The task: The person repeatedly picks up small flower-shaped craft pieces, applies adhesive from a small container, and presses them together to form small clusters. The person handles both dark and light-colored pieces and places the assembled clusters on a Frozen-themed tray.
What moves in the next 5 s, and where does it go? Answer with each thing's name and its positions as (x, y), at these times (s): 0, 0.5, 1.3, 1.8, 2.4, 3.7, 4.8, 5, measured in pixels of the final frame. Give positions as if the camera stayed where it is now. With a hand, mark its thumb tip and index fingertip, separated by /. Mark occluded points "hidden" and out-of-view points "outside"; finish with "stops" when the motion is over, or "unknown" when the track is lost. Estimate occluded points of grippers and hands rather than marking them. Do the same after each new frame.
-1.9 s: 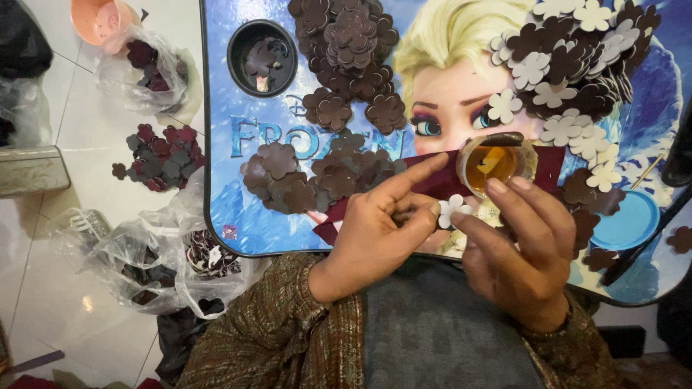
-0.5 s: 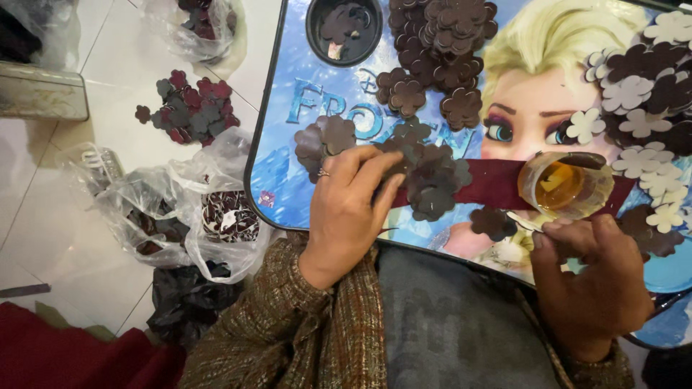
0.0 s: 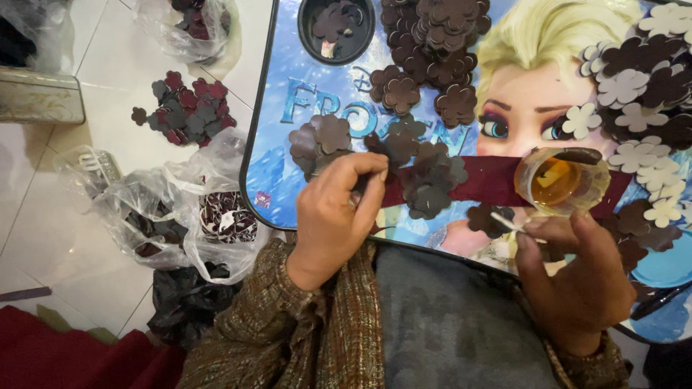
small brown flower cutout with white back: (508, 224) (452, 262) (465, 258) (461, 257) (461, 255) (437, 234) (494, 259) (493, 255)
larger dark brown flower cutout: hidden hidden hidden hidden (431, 189) (440, 214) (482, 234) (482, 241)
left hand: (380, 175)/(379, 161) (378, 165)/(371, 130) (440, 213)/(436, 188) (433, 222)/(429, 208) (449, 208)/(422, 210) (427, 197)/(428, 193) (468, 233)/(487, 195) (466, 230)/(488, 195)
right hand: (527, 241)/(585, 207) (468, 271)/(496, 208) (484, 264)/(520, 208) (479, 265)/(515, 207) (478, 262)/(512, 207) (455, 233)/(487, 206) (520, 265)/(582, 202) (520, 264)/(580, 199)

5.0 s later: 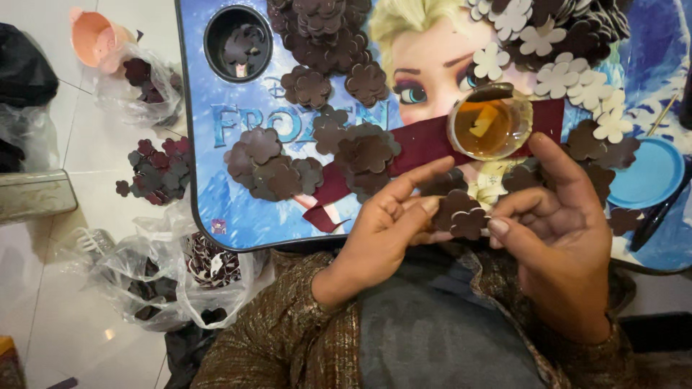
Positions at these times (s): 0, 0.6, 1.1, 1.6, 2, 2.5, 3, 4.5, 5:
small brown flower cutout with white back: (469, 223) (456, 220) (448, 220) (443, 211) (447, 215) (450, 215) (450, 214) (407, 152) hidden
larger dark brown flower cutout: (453, 211) (450, 219) (446, 218) (442, 210) (446, 213) (449, 212) (449, 212) (407, 152) hidden
left hand: (432, 203)/(447, 163) (421, 198)/(441, 165) (420, 198)/(435, 164) (434, 212)/(426, 154) (437, 215)/(428, 154) (439, 219)/(422, 157) (439, 217)/(423, 156) (399, 176)/(384, 120) (346, 131)/(310, 72)
right hand: (499, 224)/(537, 140) (482, 221)/(517, 139) (475, 218)/(515, 140) (489, 215)/(541, 140) (468, 221)/(509, 143) (463, 223)/(509, 142) (462, 218)/(508, 139) (523, 186)/(608, 115) (557, 92)/(664, 16)

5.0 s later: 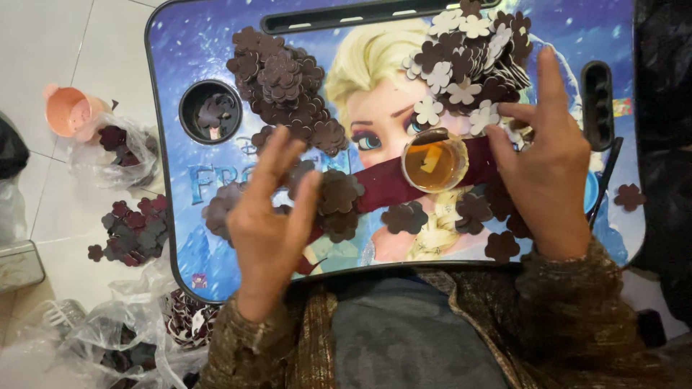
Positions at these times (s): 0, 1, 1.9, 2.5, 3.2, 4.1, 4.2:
small brown flower cutout with white back: (483, 117) (394, 218) (391, 214) (404, 220) (406, 225) (416, 263) (414, 268)
left hand: (315, 176)/(277, 129) (393, 225)/(391, 197) (381, 220)/(379, 190) (389, 223)/(387, 187) (388, 227)/(378, 181) (401, 253)/(408, 229) (402, 257)/(408, 235)
right hand: (492, 126)/(554, 65) (424, 193)/(446, 159) (433, 194)/(461, 167) (434, 247)/(436, 226) (427, 243)/(406, 226) (431, 261)/(450, 211) (432, 267)/(451, 214)

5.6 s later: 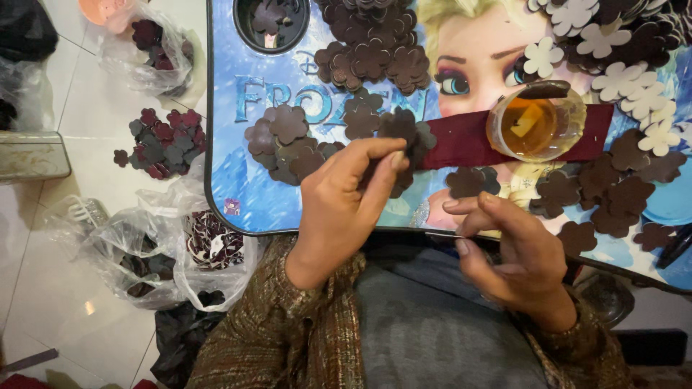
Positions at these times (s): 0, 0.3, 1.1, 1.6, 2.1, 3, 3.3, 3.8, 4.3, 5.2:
small brown flower cutout with white back: (441, 234) (452, 242) (448, 230) (484, 241) (471, 231) (467, 215) stops
larger dark brown flower cutout: hidden hidden (426, 195) (447, 197) (466, 222) (465, 212) stops
left hand: (395, 161)/(397, 145) (421, 184)/(417, 175) (412, 194)/(415, 183) (429, 202)/(433, 176) (445, 214)/(451, 162) (444, 209)/(433, 147) (448, 214)/(428, 144) (446, 215)/(424, 143) (449, 215)/(429, 144) (451, 217)/(432, 143)
right hand: (462, 241)/(486, 192) (471, 247)/(495, 190) (463, 232)/(484, 168) (511, 240)/(551, 175) (498, 234)/(527, 171) (491, 217)/(528, 164) (486, 219)/(524, 165) (498, 222)/(529, 162) (483, 220)/(518, 157) (484, 221)/(521, 160)

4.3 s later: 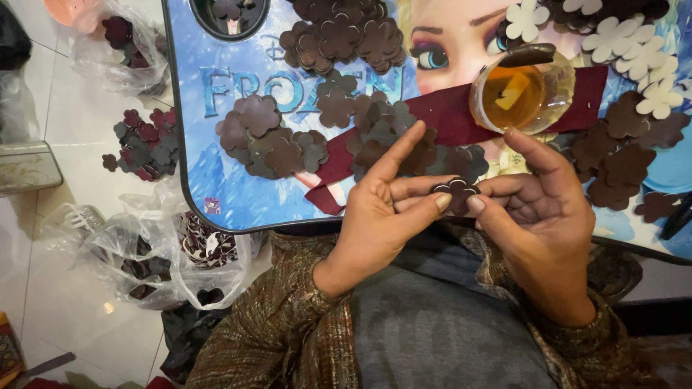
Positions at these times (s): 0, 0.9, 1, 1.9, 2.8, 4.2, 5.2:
left hand: (440, 199)/(417, 125) (442, 201)/(419, 124) (443, 202)/(419, 125) (449, 202)/(437, 136) (453, 205)/(440, 140) (454, 206)/(442, 146) (458, 209)/(454, 154)
right hand: (476, 201)/(510, 133) (477, 202)/(513, 135) (478, 201)/(512, 137) (482, 203)/(516, 134) (478, 213)/(515, 142) (476, 215)/(507, 143) (497, 204)/(541, 133)

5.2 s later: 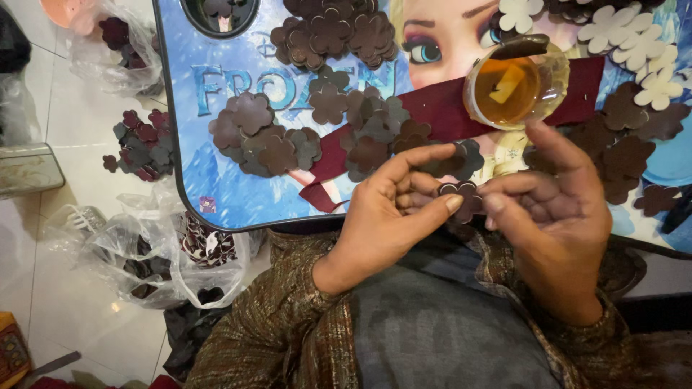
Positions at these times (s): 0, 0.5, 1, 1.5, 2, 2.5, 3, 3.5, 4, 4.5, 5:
small brown flower cutout with white back: (461, 200) (459, 198) (453, 197) (458, 198) (458, 198) (474, 187) (469, 191) (469, 193) (468, 188) (466, 182) (519, 177)
larger dark brown flower cutout: (460, 199) (458, 197) (452, 195) (457, 196) (457, 196) (473, 187) (468, 191) (468, 193) (467, 188) (457, 187) (450, 185)
left hand: (453, 204)/(449, 149) (451, 200)/(448, 144) (448, 199)/(443, 145) (450, 202)/(444, 145) (448, 200)/(443, 142) (438, 189)/(435, 136) (446, 201)/(442, 143) (444, 198)/(440, 143) (436, 189)/(436, 138) (442, 190)/(438, 137) (429, 180)/(425, 134)
right hand: (493, 198)/(536, 126) (482, 207)/(527, 129) (471, 208)/(512, 132) (478, 204)/(522, 129) (477, 203)/(521, 127) (495, 191)/(538, 126) (496, 192)/(528, 128) (498, 196)/(529, 138) (498, 196)/(532, 138) (459, 208)/(529, 161) (536, 188)/(606, 134)

